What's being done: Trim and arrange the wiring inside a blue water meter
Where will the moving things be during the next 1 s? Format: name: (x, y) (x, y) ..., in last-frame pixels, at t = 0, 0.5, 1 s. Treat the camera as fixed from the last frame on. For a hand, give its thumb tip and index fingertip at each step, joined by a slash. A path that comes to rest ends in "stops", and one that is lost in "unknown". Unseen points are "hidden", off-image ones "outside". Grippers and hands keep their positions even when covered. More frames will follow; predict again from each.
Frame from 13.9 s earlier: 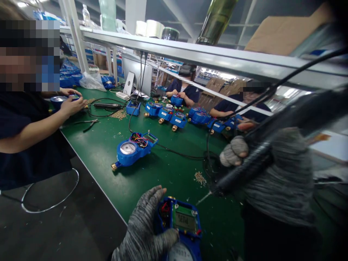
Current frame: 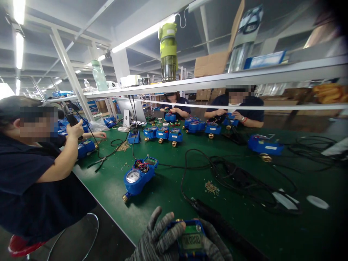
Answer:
blue water meter with LCD board: (191, 245) (178, 229) (168, 217)

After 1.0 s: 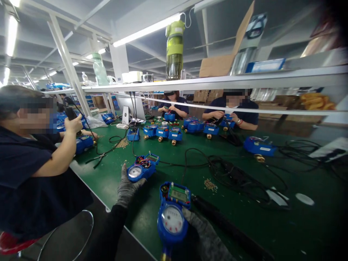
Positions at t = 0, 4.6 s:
blue water meter with LCD board: (173, 212) (131, 175)
black electric screwdriver: (226, 225) (234, 217)
blue water meter with exposed wires: (141, 169) (117, 164)
left hand: (144, 178)/(126, 165) (141, 191)/(142, 190)
right hand: (182, 227)/(183, 217) (258, 235)/(255, 216)

